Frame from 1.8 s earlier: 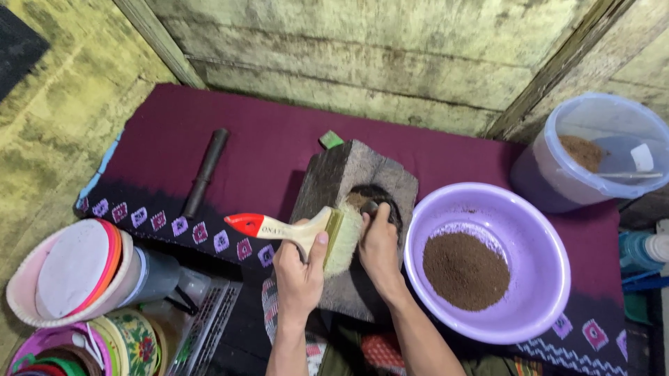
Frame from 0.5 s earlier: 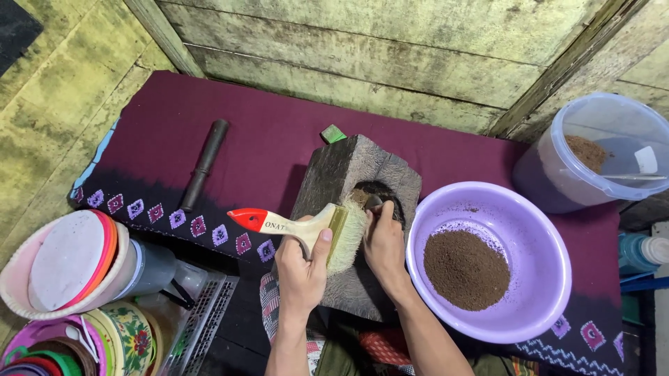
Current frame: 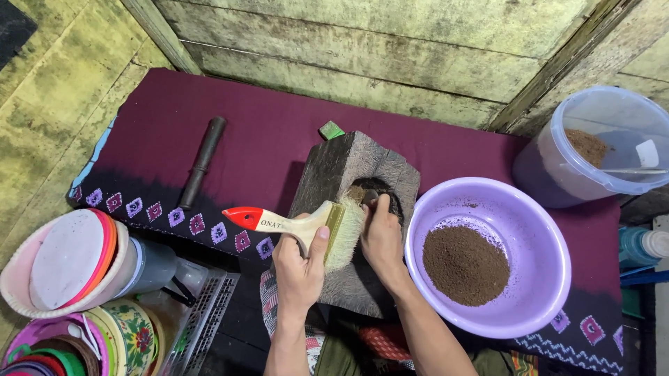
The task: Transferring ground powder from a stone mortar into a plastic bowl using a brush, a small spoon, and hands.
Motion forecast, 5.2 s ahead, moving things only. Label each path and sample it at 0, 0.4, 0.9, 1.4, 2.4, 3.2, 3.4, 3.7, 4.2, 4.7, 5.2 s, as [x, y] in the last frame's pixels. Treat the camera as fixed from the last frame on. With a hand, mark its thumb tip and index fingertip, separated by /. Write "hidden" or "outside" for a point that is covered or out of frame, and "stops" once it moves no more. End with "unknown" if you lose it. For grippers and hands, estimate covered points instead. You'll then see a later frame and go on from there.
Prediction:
paintbrush with red-tipped handle: [301, 227] [300, 227] [300, 228] [300, 227] [301, 227] [301, 230] [289, 236] [291, 236] [295, 233] stops
gray block-shaped mortar: [358, 222] [357, 223] [358, 223] [358, 223] [360, 222] [362, 226] [366, 224] [373, 222] stops
right hand: [366, 209]/[372, 210] [368, 214]/[375, 215] [369, 213]/[375, 213] [367, 213]/[374, 210] [372, 213]/[381, 202] [363, 204]/[372, 204] [370, 210]/[377, 208] [373, 207]/[380, 206] [360, 206]/[369, 201] stops

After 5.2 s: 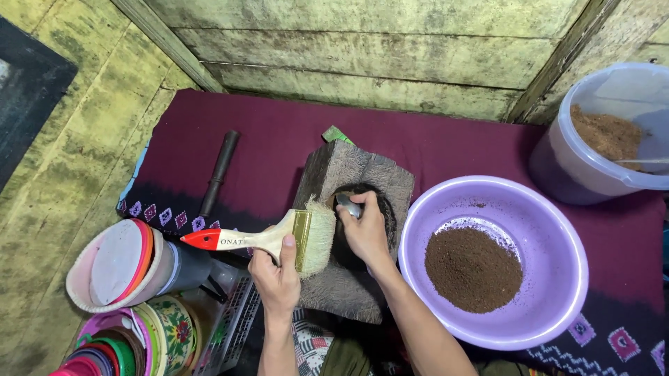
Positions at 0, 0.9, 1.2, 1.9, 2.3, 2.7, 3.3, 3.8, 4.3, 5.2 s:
small metal spoon: [351, 208] [346, 211] [341, 213] [338, 228] [337, 235] [337, 245] [339, 230] [337, 218] [346, 230] [347, 223]
right hand: [342, 210]/[353, 205] [338, 213]/[344, 206] [334, 217]/[341, 207] [330, 234]/[336, 222] [329, 241]/[334, 231] [333, 250]/[333, 250] [330, 232]/[334, 229] [329, 219]/[332, 213] [333, 237]/[342, 227] [340, 220]/[341, 222]

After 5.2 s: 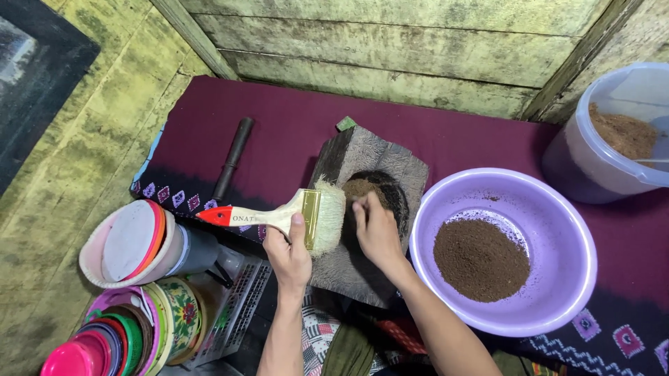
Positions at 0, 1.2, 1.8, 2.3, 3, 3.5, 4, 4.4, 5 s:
paintbrush with red-tipped handle: [279, 217] [271, 222] [265, 225] [266, 225] [266, 226] [267, 227] [267, 225] stops
small metal spoon: [362, 210] [362, 211] [367, 243] [349, 212] [351, 198] [368, 242] [353, 201] [371, 243] [354, 198]
left hand: [299, 218]/[300, 215] [288, 219]/[289, 212] [285, 220]/[283, 214] [285, 221]/[282, 215] [284, 221]/[284, 216] [287, 221]/[285, 216] [286, 222]/[284, 213] [287, 219]/[287, 213] [288, 221]/[288, 217]
right hand: [355, 206]/[355, 209] [356, 209]/[357, 208] [351, 241]/[351, 242] [337, 208]/[341, 209] [341, 197]/[344, 197] [347, 242]/[348, 239] [341, 200]/[344, 200] [349, 240]/[352, 238] [357, 205]/[357, 192]

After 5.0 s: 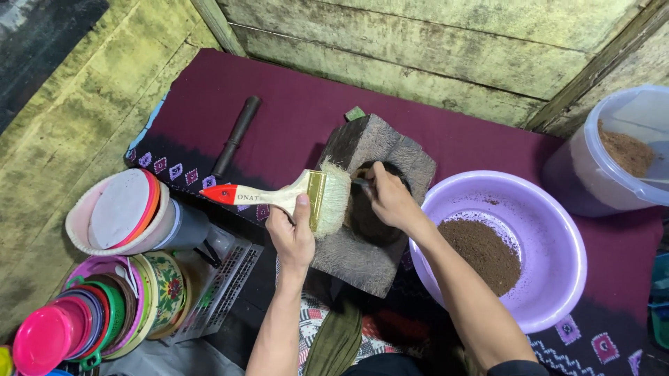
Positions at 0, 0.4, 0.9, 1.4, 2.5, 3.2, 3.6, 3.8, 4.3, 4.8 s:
paintbrush with red-tipped handle: [284, 197] [285, 197] [289, 197] [289, 196] [296, 196] [324, 209] [335, 215] [366, 237] [375, 234] [370, 217]
small metal spoon: [366, 185] [364, 200] [371, 189] [368, 213] [388, 191] [389, 194] [390, 195] [390, 196] [429, 204] [493, 247]
gray block-shaped mortar: [366, 203] [363, 202] [364, 203] [366, 202] [363, 202] [357, 203] [362, 202] [364, 203] [375, 203] [390, 200]
left hand: [304, 199]/[302, 197] [304, 198]/[303, 196] [307, 199]/[305, 194] [308, 197]/[307, 198] [316, 200]/[313, 194] [340, 215]/[339, 208] [351, 228]/[344, 226] [374, 258]/[352, 248] [384, 252]/[361, 241] [387, 230]/[372, 219]
right hand: [368, 192]/[369, 180] [361, 203]/[352, 201] [374, 190]/[377, 191] [371, 214]/[371, 217] [396, 191]/[393, 193] [389, 227]/[393, 223] [373, 234]/[375, 224] [385, 225]/[384, 207] [431, 209]/[434, 206] [513, 252]/[508, 247]

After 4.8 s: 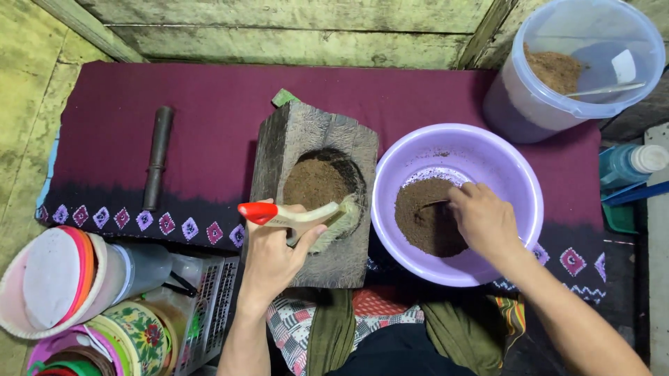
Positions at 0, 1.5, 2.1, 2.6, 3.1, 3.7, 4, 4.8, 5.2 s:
paintbrush with red-tipped handle: [302, 219] [229, 228] [259, 232] [334, 210] [334, 203] [379, 178] [400, 193] [410, 196] [437, 209]
small metal spoon: [439, 204] [323, 217] [364, 200] [407, 182] [474, 204] [480, 219] [482, 219] [466, 223] [480, 229]
gray block-shaped mortar: [319, 194] [304, 204] [310, 206] [318, 198] [322, 195] stops
left hand: [324, 228]/[307, 220] [253, 220]/[248, 216] [286, 229]/[279, 227] [337, 229]/[319, 217] [345, 219]/[321, 210] [377, 191]/[366, 176] [383, 202]/[387, 193] [396, 200]/[396, 191] [419, 206]/[424, 199]
right hand: [458, 204]/[453, 200] [333, 229]/[341, 225] [317, 215]/[325, 209] [412, 183]/[414, 192] [482, 211]/[482, 201] [487, 224]/[486, 217] [489, 224]/[488, 221] [474, 228]/[475, 222] [480, 233]/[481, 227]

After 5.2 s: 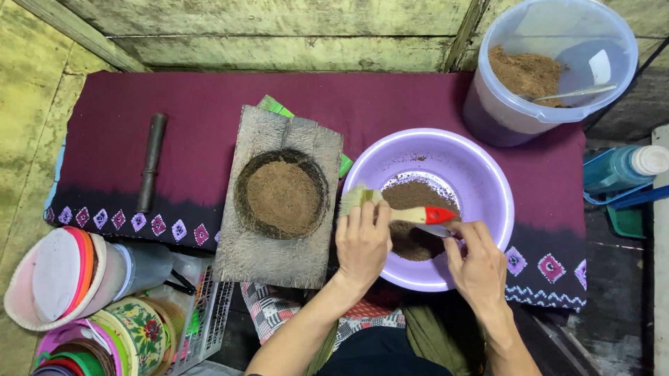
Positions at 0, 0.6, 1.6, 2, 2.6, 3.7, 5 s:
paintbrush with red-tipped handle: [397, 213] [405, 224] [402, 231] [406, 232] [394, 158] [420, 227] [175, 253]
small metal spoon: [447, 233] [457, 237] [452, 232] [453, 233] [461, 227] [451, 225] [288, 229]
gray block-shaped mortar: [281, 196] [281, 196] [281, 196] [281, 196] [281, 196] [281, 196] [250, 216]
left hand: [381, 209]/[385, 202] [392, 226]/[394, 209] [387, 232]/[390, 228] [412, 244]/[403, 238] [391, 168]/[390, 159] [418, 248]/[412, 226] [199, 246]/[188, 248]
right hand: [447, 237]/[448, 230] [454, 240]/[460, 225] [455, 241]/[461, 228] [454, 239]/[464, 226] [458, 232]/[466, 213] [428, 255]/[452, 206] [290, 231]/[296, 237]

